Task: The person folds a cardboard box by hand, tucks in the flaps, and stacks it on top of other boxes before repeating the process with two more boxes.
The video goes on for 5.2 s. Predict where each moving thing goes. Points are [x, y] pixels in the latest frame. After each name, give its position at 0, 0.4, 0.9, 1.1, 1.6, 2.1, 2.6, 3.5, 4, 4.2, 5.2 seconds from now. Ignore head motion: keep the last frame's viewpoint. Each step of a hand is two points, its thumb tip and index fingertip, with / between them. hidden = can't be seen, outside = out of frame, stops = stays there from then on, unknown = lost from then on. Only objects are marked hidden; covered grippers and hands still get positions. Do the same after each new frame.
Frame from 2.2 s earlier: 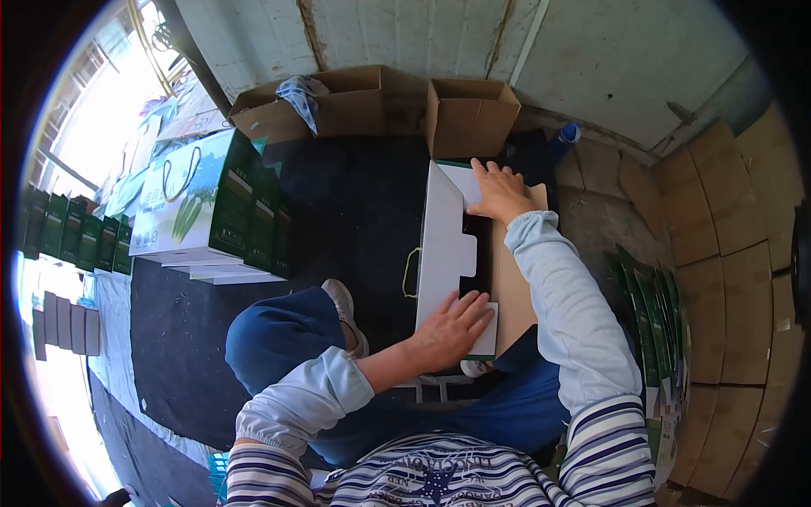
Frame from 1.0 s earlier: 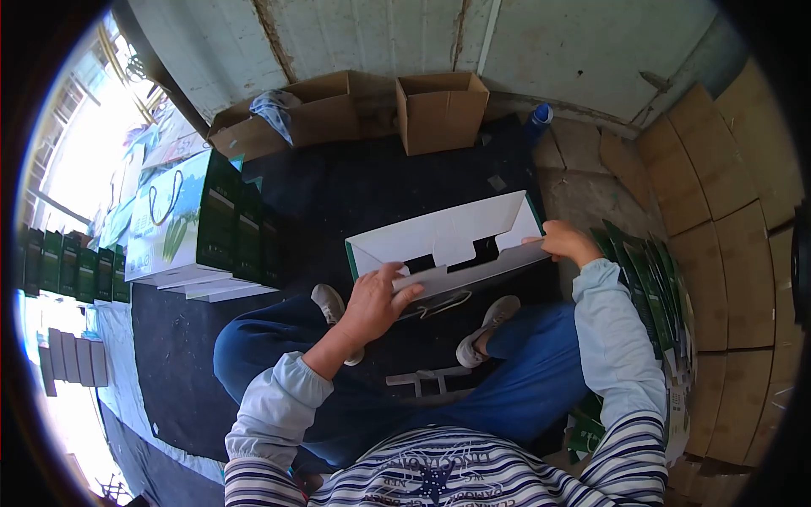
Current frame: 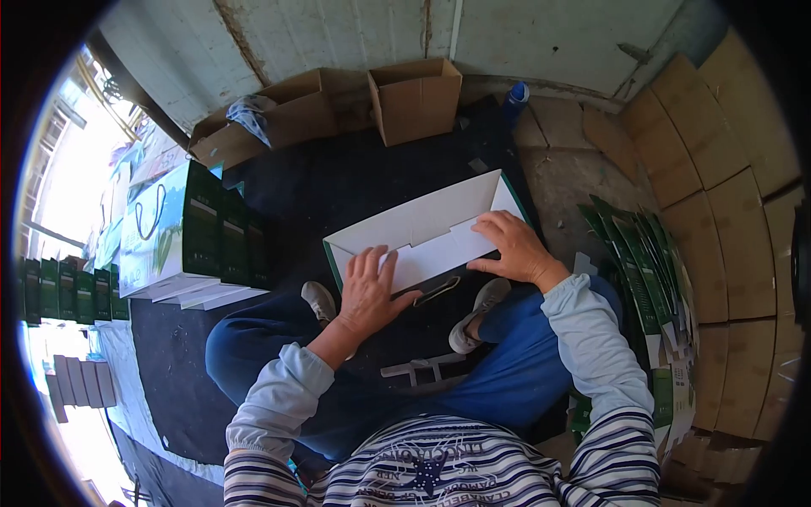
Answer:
green and white radish gift box: [427, 241] [433, 246] [429, 206] [412, 197] [432, 243] [431, 245] [432, 242] [419, 247] stops
left hand: [408, 283]/[387, 248] [321, 243]/[347, 265] [317, 230]/[337, 230] [292, 223]/[322, 225] [352, 261]/[348, 258] [370, 257]/[355, 240] [365, 241]/[354, 250] [349, 262]/[340, 263] [339, 263]/[337, 257] stops
right hand: [478, 252]/[481, 223] [527, 176]/[512, 198] [535, 183]/[519, 186] [528, 184]/[511, 194] [513, 222]/[503, 223] [499, 220]/[492, 220] [507, 217]/[506, 212] [479, 243]/[482, 208] [476, 252]/[475, 202] [476, 251]/[473, 204] [476, 244]/[471, 210]

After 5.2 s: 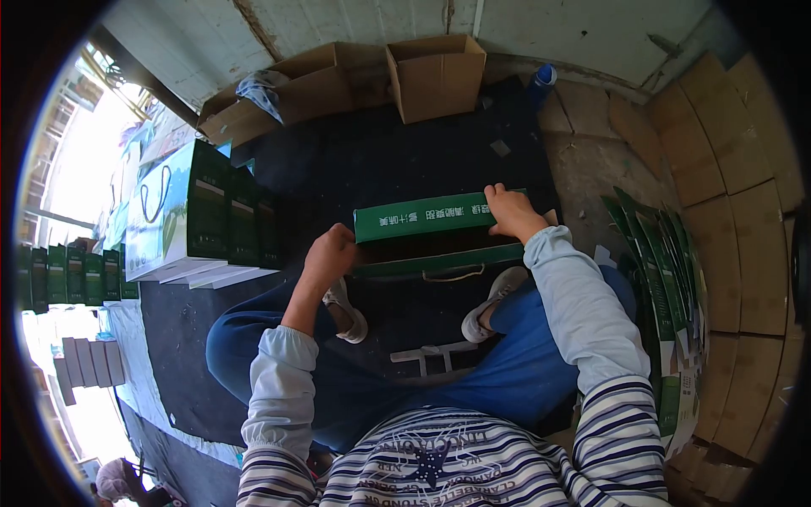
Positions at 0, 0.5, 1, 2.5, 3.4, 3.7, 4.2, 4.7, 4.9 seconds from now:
left hand: [352, 245]/[351, 236] [357, 240]/[355, 235] [365, 268]/[354, 238] [384, 261]/[367, 245] [381, 256]/[361, 231] [382, 256]/[362, 232] [383, 256]/[360, 232] [381, 251]/[357, 226] [375, 248]/[356, 230]
right hand: [496, 232]/[492, 196] [496, 234]/[492, 196] [496, 237]/[494, 198] [476, 278]/[486, 214] [502, 231]/[516, 205] [528, 230]/[542, 223] [522, 236]/[541, 221] [517, 239]/[533, 226] [524, 232]/[534, 226]

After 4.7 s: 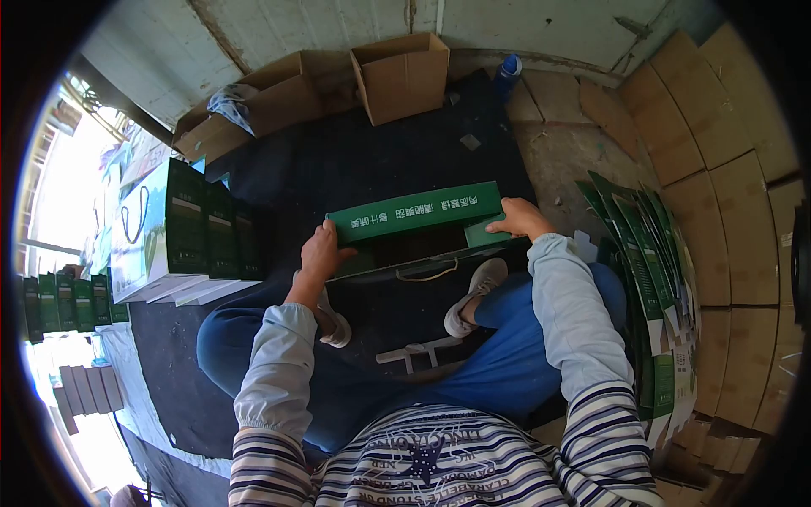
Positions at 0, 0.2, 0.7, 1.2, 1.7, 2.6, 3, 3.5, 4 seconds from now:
green and white radish gift box: [421, 231] [423, 231] [423, 231] [321, 118] [141, 198] [122, 220] stops
left hand: [355, 253]/[329, 230] [348, 251]/[328, 234] [358, 283]/[355, 263] [198, 132]/[170, 126] [70, 195]/[64, 201] [124, 236]/[110, 212] [200, 212]/[192, 193] [258, 124]/[247, 123] [222, 105]/[219, 110]
right hand: [489, 230]/[505, 216] [496, 222]/[507, 216] [499, 257]/[506, 245] [449, 131]/[444, 131] [164, 175]/[185, 167] [212, 263]/[215, 236] [431, 251]/[425, 225] [429, 221]/[422, 197] [436, 227]/[433, 211]

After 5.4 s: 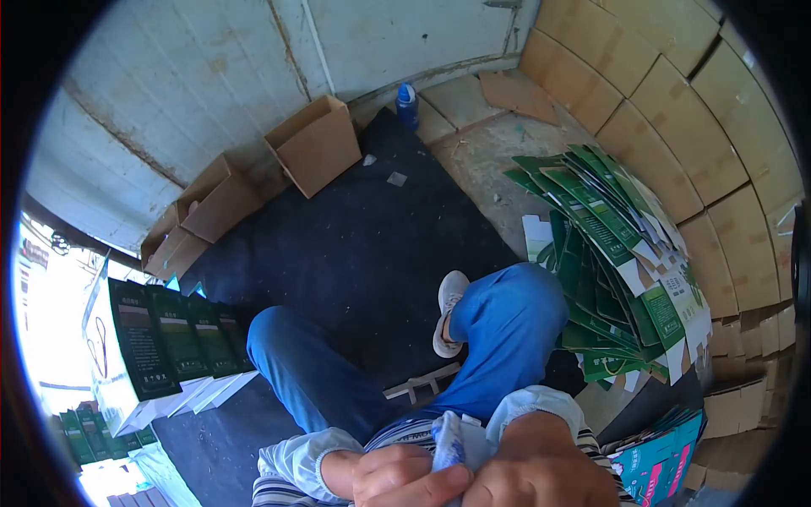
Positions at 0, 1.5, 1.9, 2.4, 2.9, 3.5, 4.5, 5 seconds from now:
blue and white cloth: [456, 446] [294, 423] [351, 468] [295, 253] [218, 201] [189, 216] [186, 224] [186, 224]
left hand: outside/[450, 479] outside [302, 470]/[265, 427] [262, 282]/[248, 239] [227, 200]/[218, 193] [170, 215]/[152, 226] unknown

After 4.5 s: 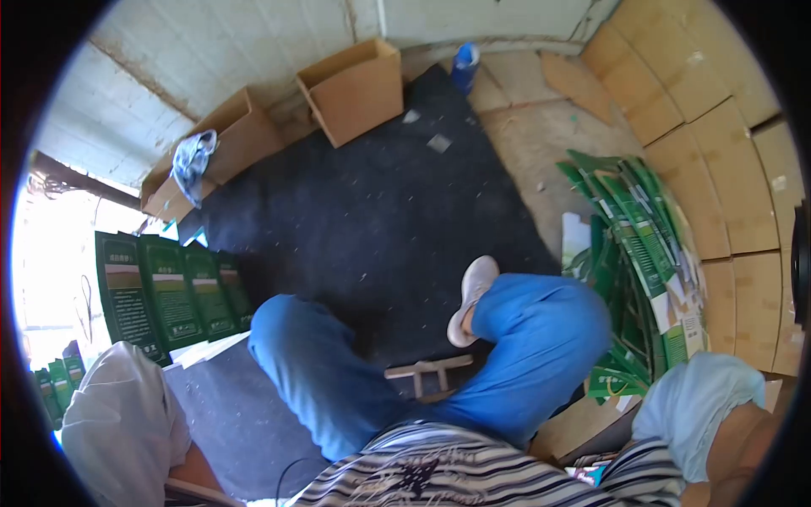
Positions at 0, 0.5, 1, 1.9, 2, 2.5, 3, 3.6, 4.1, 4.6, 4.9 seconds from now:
green and white radish gift box: hidden hidden [698, 246] [722, 211] [737, 210] [552, 276] [442, 302] [425, 274] [411, 273] [357, 214] [376, 267]

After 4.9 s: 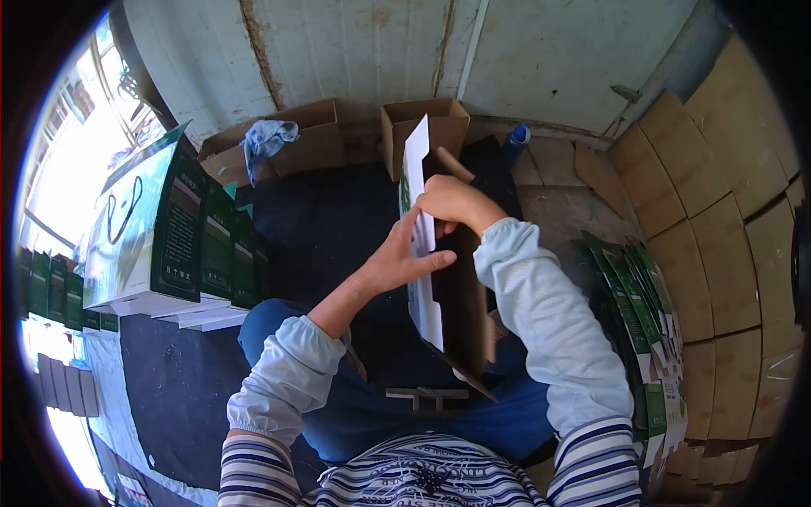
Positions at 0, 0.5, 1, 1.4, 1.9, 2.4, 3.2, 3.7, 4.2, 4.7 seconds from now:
green and white radish gift box: [446, 266] [451, 252] [462, 253] [454, 263] [442, 259] [455, 268] [467, 273] [452, 268] [439, 254] [445, 261]
left hand: [443, 256]/[416, 204] [401, 257]/[409, 212] [420, 276]/[441, 233] [419, 275]/[430, 234] [427, 272]/[430, 234] [444, 284]/[434, 242] [441, 343]/[449, 312] [469, 356]/[463, 322] [417, 291]/[409, 274] [433, 304]/[422, 266]
right hand: [422, 201]/[429, 215] [471, 244]/[475, 226] [517, 185]/[534, 164] [485, 199]/[490, 199] [421, 329]/[448, 316] [433, 361]/[443, 349] [486, 247]/[498, 232] [496, 229]/[496, 226] [492, 222]/[505, 235] [481, 283]/[479, 241]

